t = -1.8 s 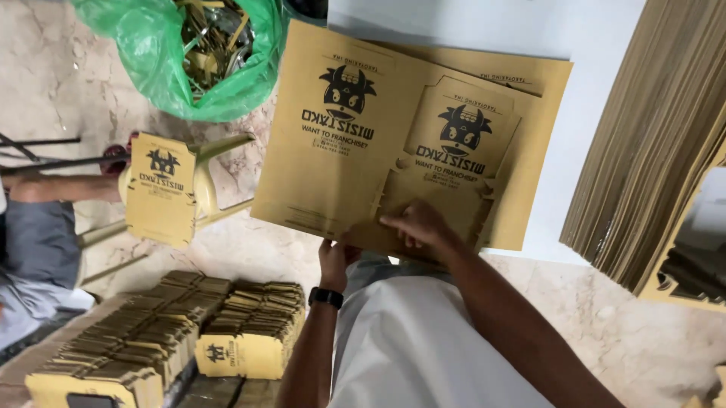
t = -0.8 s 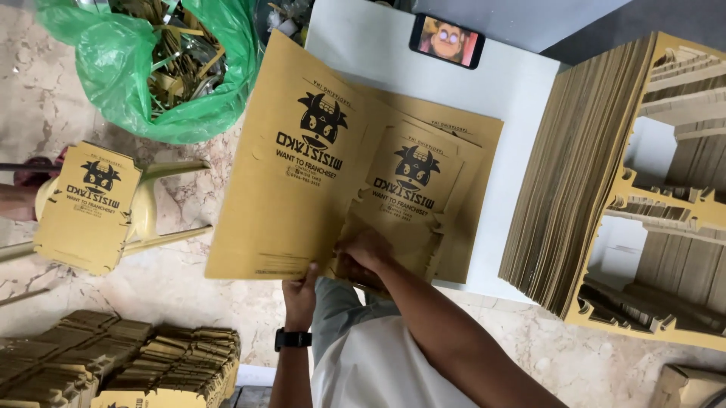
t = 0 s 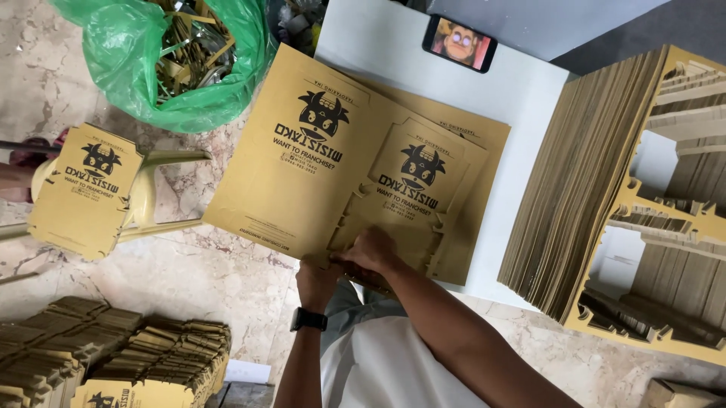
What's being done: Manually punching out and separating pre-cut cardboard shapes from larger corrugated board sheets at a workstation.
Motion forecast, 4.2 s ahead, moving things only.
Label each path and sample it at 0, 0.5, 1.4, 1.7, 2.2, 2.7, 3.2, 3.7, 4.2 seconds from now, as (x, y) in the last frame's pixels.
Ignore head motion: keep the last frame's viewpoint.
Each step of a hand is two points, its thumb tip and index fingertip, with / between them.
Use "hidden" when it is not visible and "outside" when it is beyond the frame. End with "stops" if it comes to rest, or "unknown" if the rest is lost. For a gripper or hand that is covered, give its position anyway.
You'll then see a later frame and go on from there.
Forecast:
printed die-cut cardboard sheet with two box shapes: (349, 172) (349, 173) (358, 182) (352, 167) (349, 169) (353, 180) (350, 183) (355, 178) (382, 184)
left hand: (338, 260)/(324, 265) (316, 256)/(311, 255) (325, 252)/(320, 255) (322, 252)/(321, 265) (306, 243)/(304, 251) (321, 269)/(317, 268) (383, 304)/(394, 264) (400, 291)/(388, 291) (418, 274)/(390, 273)
right hand: (334, 251)/(358, 259) (335, 263)/(358, 270) (344, 264)/(354, 261) (346, 241)/(349, 257) (346, 259)/(363, 261) (419, 281)/(431, 292) (423, 290)/(424, 295) (451, 293)/(431, 291) (427, 269)/(423, 271)

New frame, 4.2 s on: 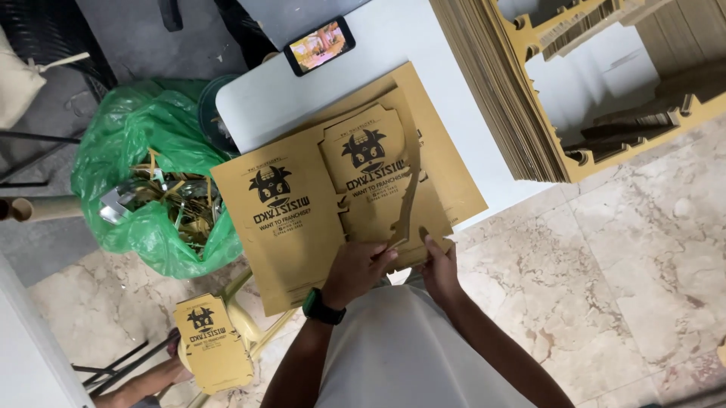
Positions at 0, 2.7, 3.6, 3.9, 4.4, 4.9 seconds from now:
printed die-cut cardboard sheet with two box shapes: (331, 206) (365, 193) (360, 196) (357, 192) stops
left hand: (396, 250)/(378, 265) (475, 237)/(466, 220) (286, 227)/(269, 231) (287, 218)/(264, 229) (328, 171)/(279, 162) (326, 171)/(276, 163)
right hand: (424, 231)/(430, 231) outside (330, 165)/(342, 170) (332, 161)/(344, 159) (341, 160)/(348, 158) (345, 162)/(356, 159)

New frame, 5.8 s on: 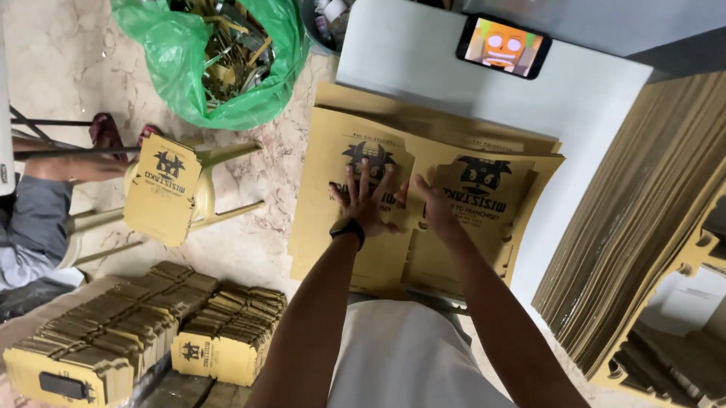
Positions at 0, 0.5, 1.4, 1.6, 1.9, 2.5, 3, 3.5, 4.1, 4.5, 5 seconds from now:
printed die-cut cardboard sheet with two box shapes: (414, 215) (416, 217) (398, 210) (398, 212) (395, 213) (389, 207) (394, 206) (396, 202) (396, 198) (399, 205) (403, 197)
left hand: (396, 234)/(389, 169) (398, 234)/(391, 171) (317, 159)/(304, 140) (306, 153)/(303, 147) (328, 150)/(314, 144) (315, 130)/(311, 125) (311, 142)/(319, 138) (317, 137)/(321, 130) (315, 146)/(304, 126) (316, 149)/(304, 137) (317, 148)/(300, 138)
right hand: (416, 174)/(403, 182) (442, 184)/(433, 209) (406, 161)/(417, 160) (393, 164)/(410, 158) (308, 168)/(317, 185) (322, 134)/(317, 166) (309, 128)/(334, 156) (320, 128)/(318, 164) (303, 138)/(309, 168) (308, 145)/(313, 160) (312, 136)/(317, 158)

